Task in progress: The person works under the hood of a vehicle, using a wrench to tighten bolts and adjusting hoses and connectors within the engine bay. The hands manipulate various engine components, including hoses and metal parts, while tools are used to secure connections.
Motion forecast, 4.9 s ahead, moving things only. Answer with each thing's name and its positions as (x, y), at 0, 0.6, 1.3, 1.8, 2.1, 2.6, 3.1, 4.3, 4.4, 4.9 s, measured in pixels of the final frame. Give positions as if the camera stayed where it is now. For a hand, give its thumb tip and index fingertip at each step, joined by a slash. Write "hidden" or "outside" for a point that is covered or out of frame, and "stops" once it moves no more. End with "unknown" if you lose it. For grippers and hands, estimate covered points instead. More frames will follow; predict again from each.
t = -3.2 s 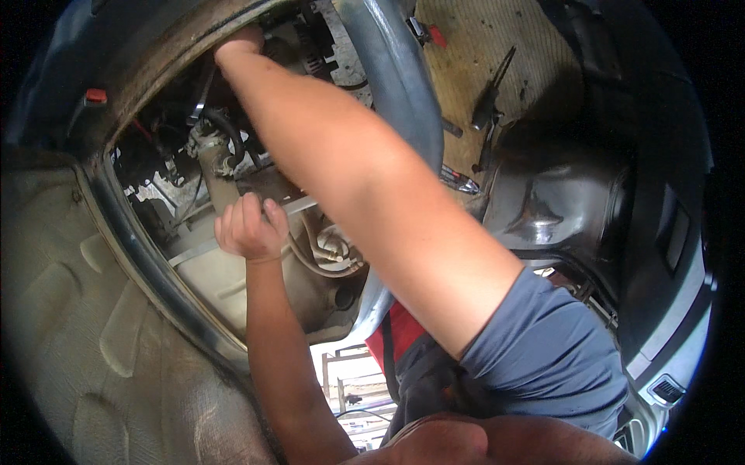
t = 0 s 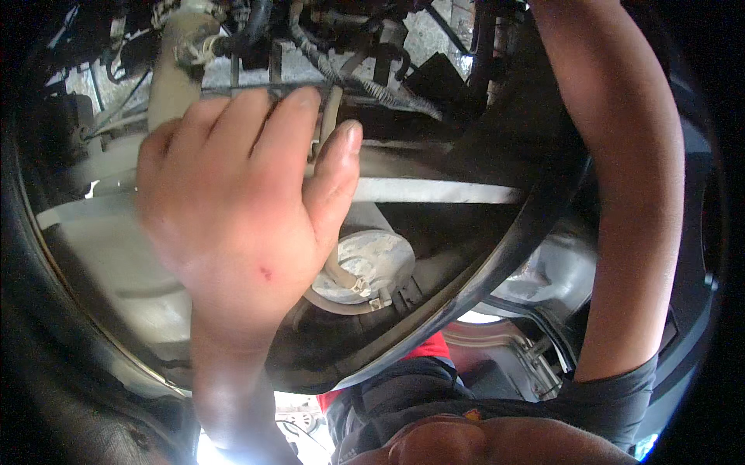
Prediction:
silver combination wrench: hidden hidden outside outside outside (533, 114) (540, 117) (536, 121) (538, 121) (542, 121)
left hand: (332, 132)/(313, 96) (319, 107)/(288, 82) (266, 80)/(239, 77) (271, 75)/(245, 71) (274, 75)/(248, 73) outside outside outside outside outside
right hand: outside outside outside outside outside (523, 61)/(534, 61) (519, 66)/(533, 66) (513, 67)/(531, 69) (515, 70)/(535, 71) (522, 69)/(537, 66)

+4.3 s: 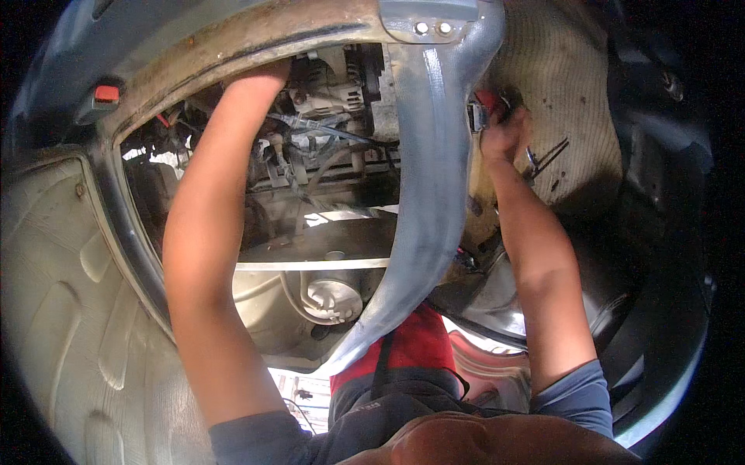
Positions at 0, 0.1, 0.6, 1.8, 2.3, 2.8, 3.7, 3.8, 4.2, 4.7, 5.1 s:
silver combination wrench: (530, 156) (531, 156) (532, 155) (532, 155) (528, 153) (530, 155) (557, 126) (571, 145) (229, 214) (260, 106) (256, 107)
left hand: (283, 38)/(273, 22) (283, 36)/(273, 21) (285, 31)/(276, 17) (285, 31)/(275, 21) (281, 35)/(271, 26) (303, 155)/(297, 134) (482, 236)/(476, 219) (492, 271)/(490, 248) (225, 202)/(210, 191) (239, 184)/(241, 175) (225, 171)/(236, 168)
right hand: (496, 107)/(517, 102) (499, 109)/(519, 103) (502, 108)/(518, 98) (500, 107)/(517, 105) (496, 107)/(516, 96) (498, 105)/(516, 100) (557, 134)/(557, 119) (572, 159)/(568, 131) (248, 218)/(234, 197) (229, 166)/(226, 163) (230, 189)/(225, 178)

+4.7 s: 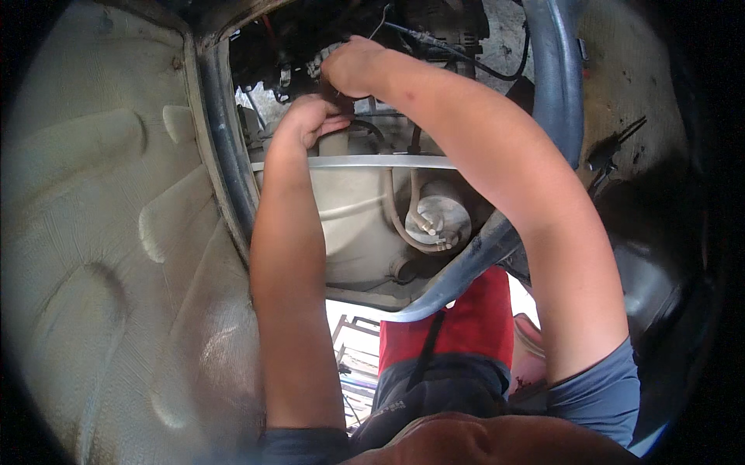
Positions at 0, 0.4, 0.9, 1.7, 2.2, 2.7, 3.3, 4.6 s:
silver combination wrench: (377, 29) (373, 30) (368, 31) (362, 29) (359, 29) (387, 49) hidden hidden
left hand: (344, 104)/(345, 98) (330, 89)/(341, 90) (333, 95)/(345, 95) (331, 90)/(342, 92) (330, 94)/(343, 94) (326, 88)/(340, 91) (333, 93)/(342, 92) (330, 94)/(340, 94)
right hand: (340, 79)/(334, 80) (338, 101)/(331, 93) (343, 81)/(333, 79) (340, 99)/(337, 97) (339, 81)/(333, 75) (337, 92)/(335, 89) (335, 111)/(334, 106) (349, 103)/(341, 98)

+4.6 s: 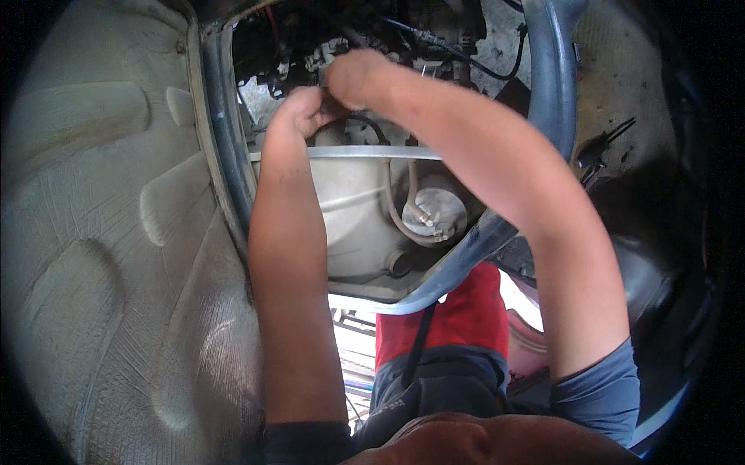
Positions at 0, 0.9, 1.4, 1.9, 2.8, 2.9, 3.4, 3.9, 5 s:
silver combination wrench: hidden (391, 43) (400, 61) hidden hidden hidden hidden hidden (390, 99)
right hand: (351, 97)/(343, 92) (348, 86)/(343, 82) (339, 89)/(338, 85) (333, 110)/(332, 106) (324, 112)/(323, 101) (327, 105)/(327, 93) (327, 114)/(323, 98) (338, 107)/(341, 101) (382, 91)/(400, 93)

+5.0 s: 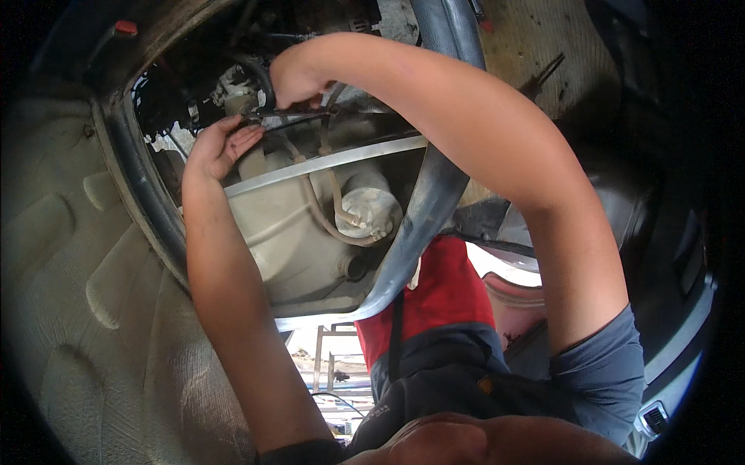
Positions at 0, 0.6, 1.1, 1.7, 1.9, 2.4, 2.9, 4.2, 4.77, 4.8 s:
silver combination wrench: (291, 113) (275, 119) (290, 117) (275, 111) (253, 99) (254, 88) hidden (259, 94) (239, 135) (237, 135)
right hand: (280, 108)/(299, 104) (308, 121)/(317, 116) (320, 124)/(319, 124) (306, 114)/(302, 109) (287, 85)/(283, 84) (280, 70)/(271, 71) (265, 142)/(266, 145) (290, 78)/(279, 74) (248, 198)/(238, 185) (246, 200)/(236, 187)

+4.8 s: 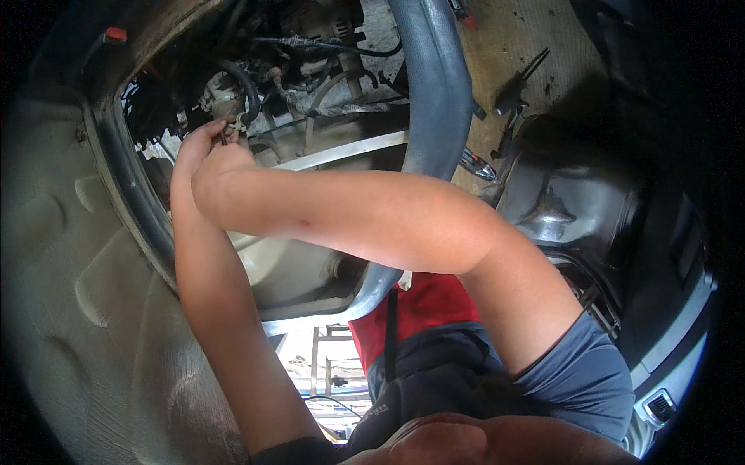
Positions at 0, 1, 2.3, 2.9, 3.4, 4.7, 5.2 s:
silver combination wrench: (225, 137) (240, 96) (240, 103) (236, 108) (233, 112) (237, 106) hidden
right hand: (234, 202)/(225, 189) (260, 76)/(255, 74) (257, 84)/(254, 79) (248, 106)/(240, 96) (250, 92)/(245, 87) (253, 89)/(247, 82) (253, 151)/(245, 144)

